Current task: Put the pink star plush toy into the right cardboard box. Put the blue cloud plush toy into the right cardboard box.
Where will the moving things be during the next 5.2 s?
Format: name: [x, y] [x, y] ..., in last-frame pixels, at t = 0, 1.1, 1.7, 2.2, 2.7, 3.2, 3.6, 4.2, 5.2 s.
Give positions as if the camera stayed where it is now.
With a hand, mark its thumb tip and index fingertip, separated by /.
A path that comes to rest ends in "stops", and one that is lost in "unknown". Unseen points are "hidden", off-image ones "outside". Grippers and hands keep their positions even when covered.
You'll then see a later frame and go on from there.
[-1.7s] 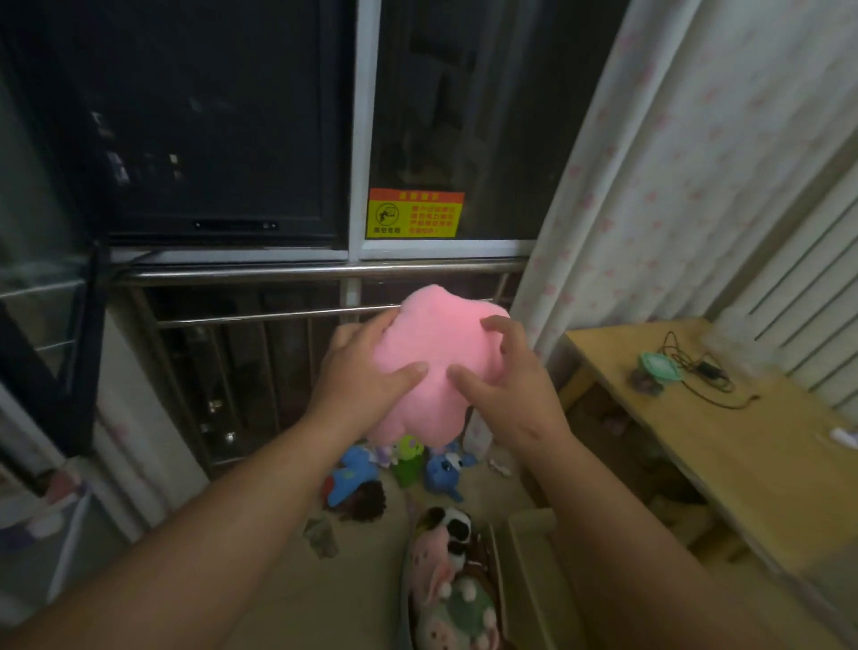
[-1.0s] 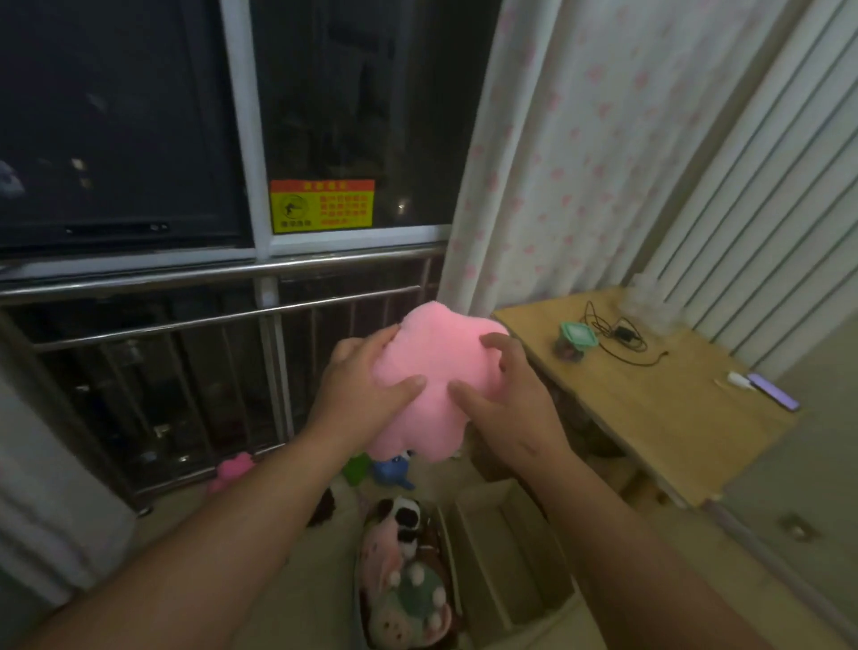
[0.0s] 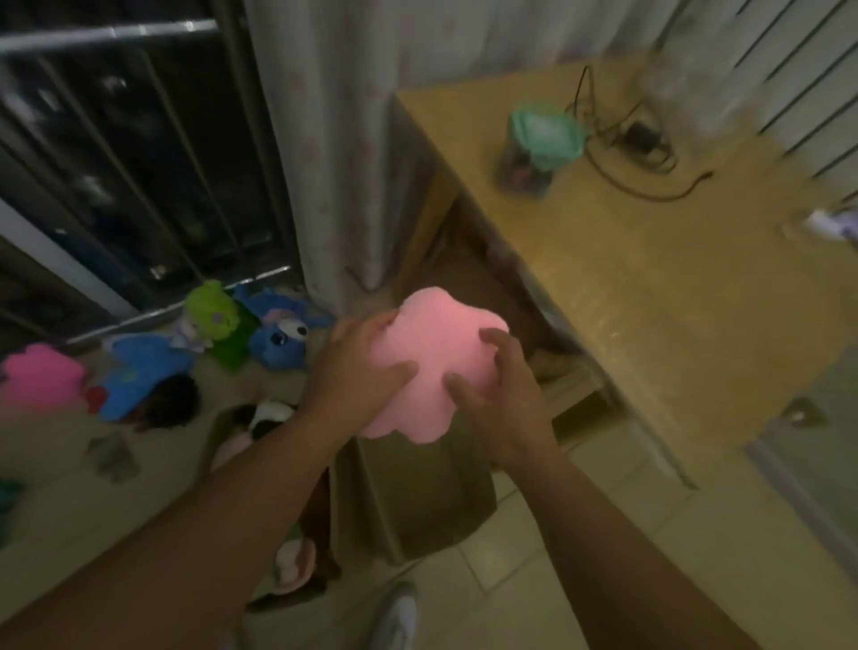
light pink star plush toy: [432, 362] [401, 421] stops
left hand: [413, 359]/[393, 307] [381, 378]/[369, 353] [280, 142]/[252, 73] unknown
right hand: [443, 372]/[481, 327] [394, 379]/[408, 353] [343, 183]/[361, 111] unknown

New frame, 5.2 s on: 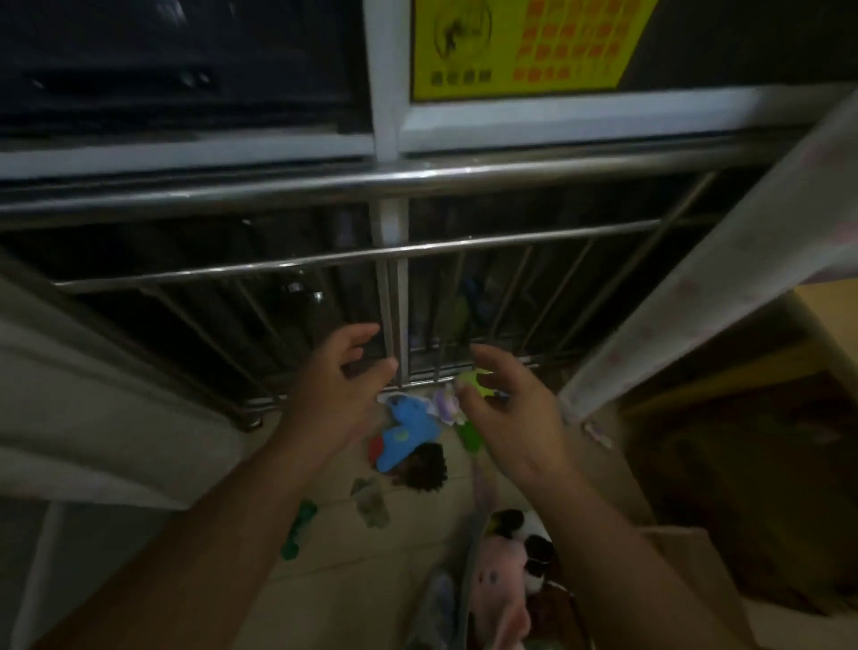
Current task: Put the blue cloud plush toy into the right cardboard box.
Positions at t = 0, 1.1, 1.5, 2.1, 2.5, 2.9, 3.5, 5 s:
blue cloud plush toy: [406, 429] [406, 430] [403, 425] [407, 422] [428, 402] [466, 376] [571, 326] hidden
left hand: [393, 358]/[382, 323] [400, 430]/[391, 421] [397, 435]/[396, 432] [406, 431]/[404, 426] [425, 415]/[422, 405] [459, 402]/[457, 380] [549, 382]/[560, 340] unknown
right hand: [457, 379]/[467, 341] [407, 440]/[410, 444] unknown

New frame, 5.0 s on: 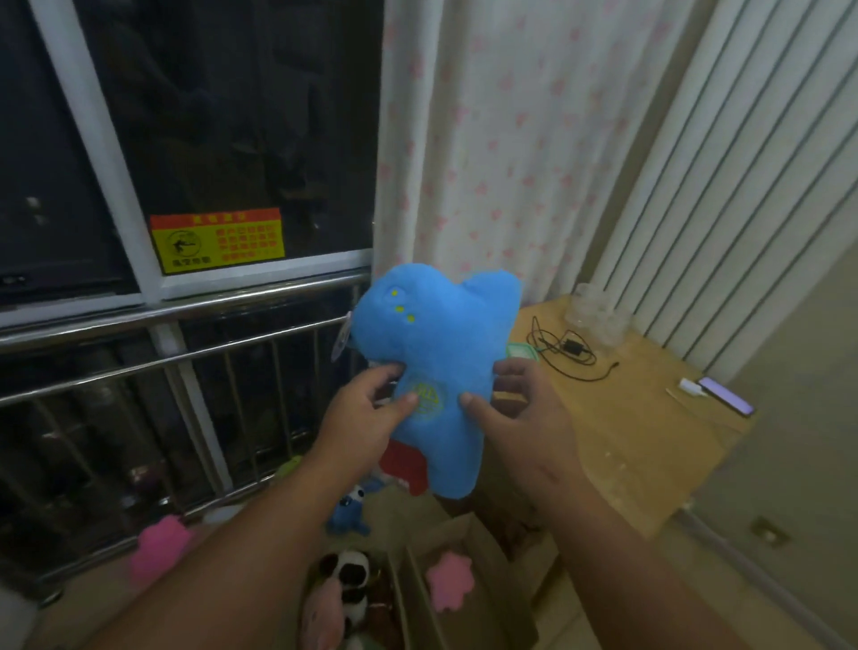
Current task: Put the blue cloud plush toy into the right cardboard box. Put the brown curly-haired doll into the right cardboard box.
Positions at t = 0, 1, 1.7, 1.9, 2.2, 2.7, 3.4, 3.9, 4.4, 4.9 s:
blue cloud plush toy: [440, 369] [486, 473] [464, 573] [483, 624] stops
left hand: [419, 395]/[415, 368] [485, 465]/[482, 454] [470, 542]/[468, 532] [473, 538]/[470, 527] [471, 516]/[468, 502] [456, 453]/[448, 439] [422, 362]/[416, 331] [343, 354]/[333, 318] [290, 377]/[274, 336] [176, 425]/[151, 382]
right hand: [463, 393]/[492, 370] [514, 459]/[527, 457] [494, 529]/[497, 523] [492, 524]/[493, 519] [494, 504]/[494, 497] [479, 440]/[481, 430] [473, 359]/[475, 340] [434, 347]/[440, 324] [397, 368]/[400, 336] [301, 406]/[304, 370]

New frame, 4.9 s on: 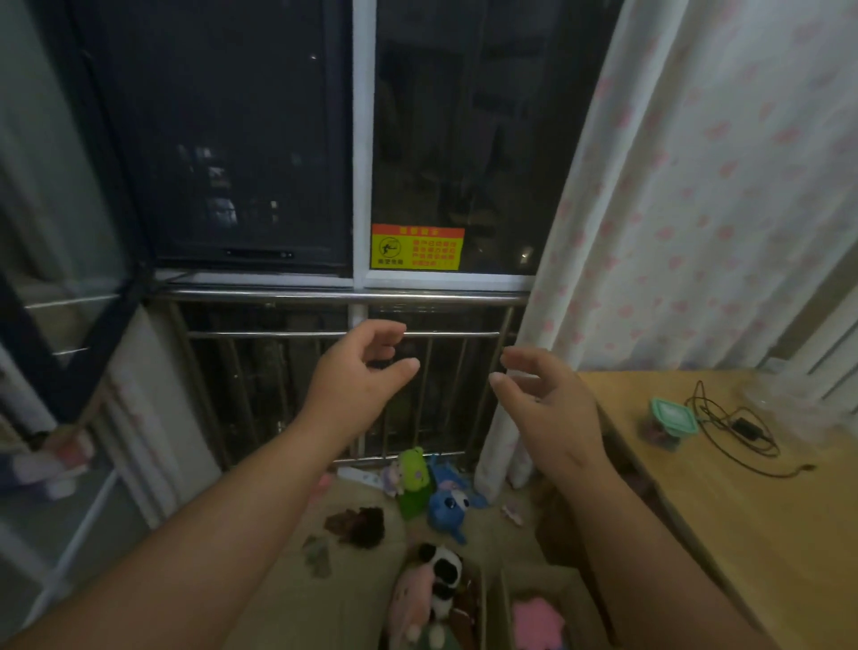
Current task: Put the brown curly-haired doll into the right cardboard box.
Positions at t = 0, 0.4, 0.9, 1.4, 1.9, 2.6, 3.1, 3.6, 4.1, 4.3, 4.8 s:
brown curly-haired doll: [358, 527] [358, 527] [358, 527] [358, 527] [358, 527] [360, 525] [367, 490] [393, 433] [432, 365] [431, 340] [417, 319]
left hand: [415, 360]/[407, 328] [295, 330]/[290, 304] [286, 338]/[283, 321] [346, 391]/[344, 381] [346, 503]/[348, 493] [351, 519]/[354, 518] [359, 484]/[362, 479] [383, 421]/[385, 412] [413, 353]/[413, 340] [413, 328]/[410, 313] [390, 310]/[387, 296]
right hand: [497, 371]/[502, 347] [350, 335]/[362, 317] [321, 339]/[331, 329] [356, 400]/[360, 395] [351, 512]/[357, 503] [351, 528]/[355, 529] [358, 496]/[362, 497] [389, 433]/[394, 429] [424, 369]/[432, 361] [425, 337]/[432, 328] [406, 318]/[416, 310]

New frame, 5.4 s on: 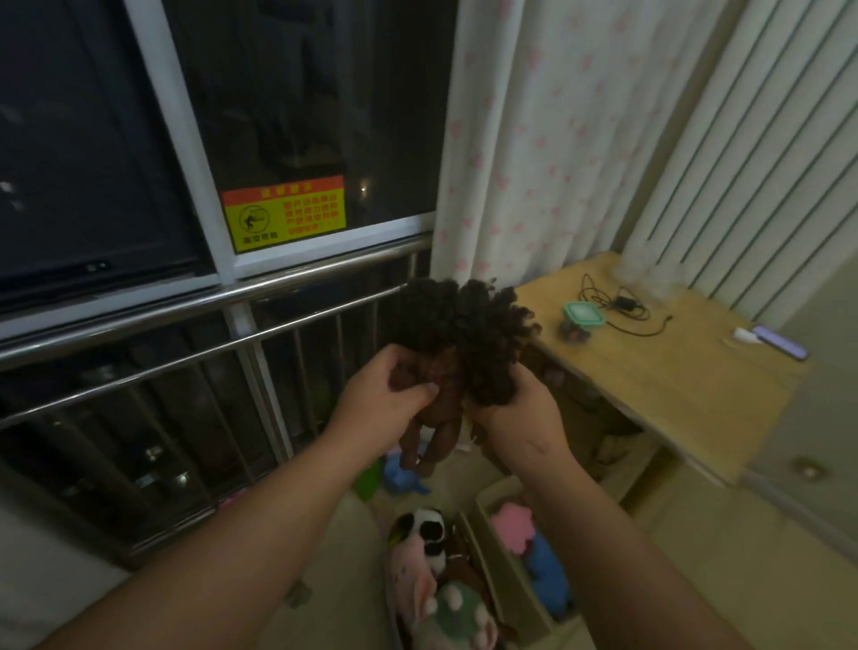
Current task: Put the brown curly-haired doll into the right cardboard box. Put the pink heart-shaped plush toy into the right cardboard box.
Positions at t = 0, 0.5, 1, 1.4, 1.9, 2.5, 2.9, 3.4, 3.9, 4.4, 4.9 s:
brown curly-haired doll: [450, 366] [565, 351] [590, 401] [585, 450] [566, 559] [566, 559] [566, 559] [566, 559] [566, 559] hidden hidden
left hand: [437, 383]/[431, 369] [658, 385]/[655, 370] [669, 402]/[669, 388] [643, 421]/[645, 416] [604, 419]/[594, 419] [625, 386]/[619, 384] [635, 376]/[630, 369] [603, 340]/[595, 327] [558, 339]/[550, 322] [444, 435]/[435, 417] [191, 440]/[184, 419]
right hand: [466, 389]/[475, 364] [680, 395]/[682, 360] [696, 413]/[697, 391] [669, 425]/[666, 419] [650, 439]/[634, 418] [665, 402]/[651, 384] [675, 391]/[660, 371] [654, 350]/[648, 330] [621, 344]/[611, 321] [535, 406]/[520, 378] [290, 402]/[285, 376]

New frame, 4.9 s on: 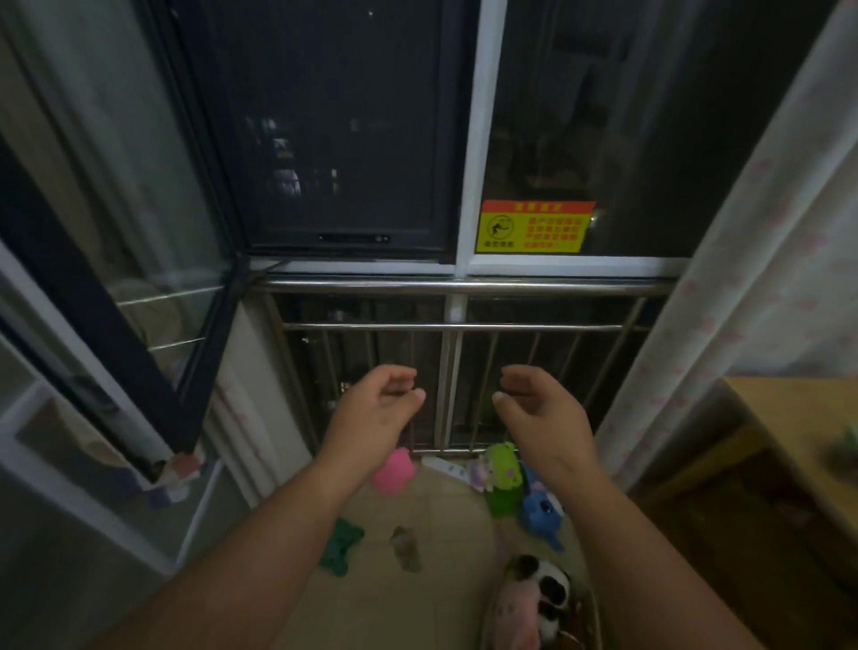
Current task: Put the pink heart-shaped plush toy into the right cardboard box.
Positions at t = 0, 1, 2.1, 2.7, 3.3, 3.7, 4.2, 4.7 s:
hot pink heart-shaped plush toy: [393, 469] [393, 469] [395, 465] [409, 455] [438, 395] [460, 350] [457, 313] [458, 374]
left hand: [420, 388]/[419, 370] [395, 347]/[393, 342] [391, 468]/[384, 451] [407, 458]/[399, 440] [438, 397]/[426, 376] [458, 353]/[445, 326] [455, 322]/[435, 283] [450, 391]/[429, 329]
right hand: [497, 393]/[499, 369] [424, 361]/[423, 354] [390, 476]/[404, 462] [403, 468]/[417, 454] [435, 405]/[449, 391] [457, 363]/[475, 343] [455, 332]/[478, 300] [453, 407]/[497, 354]

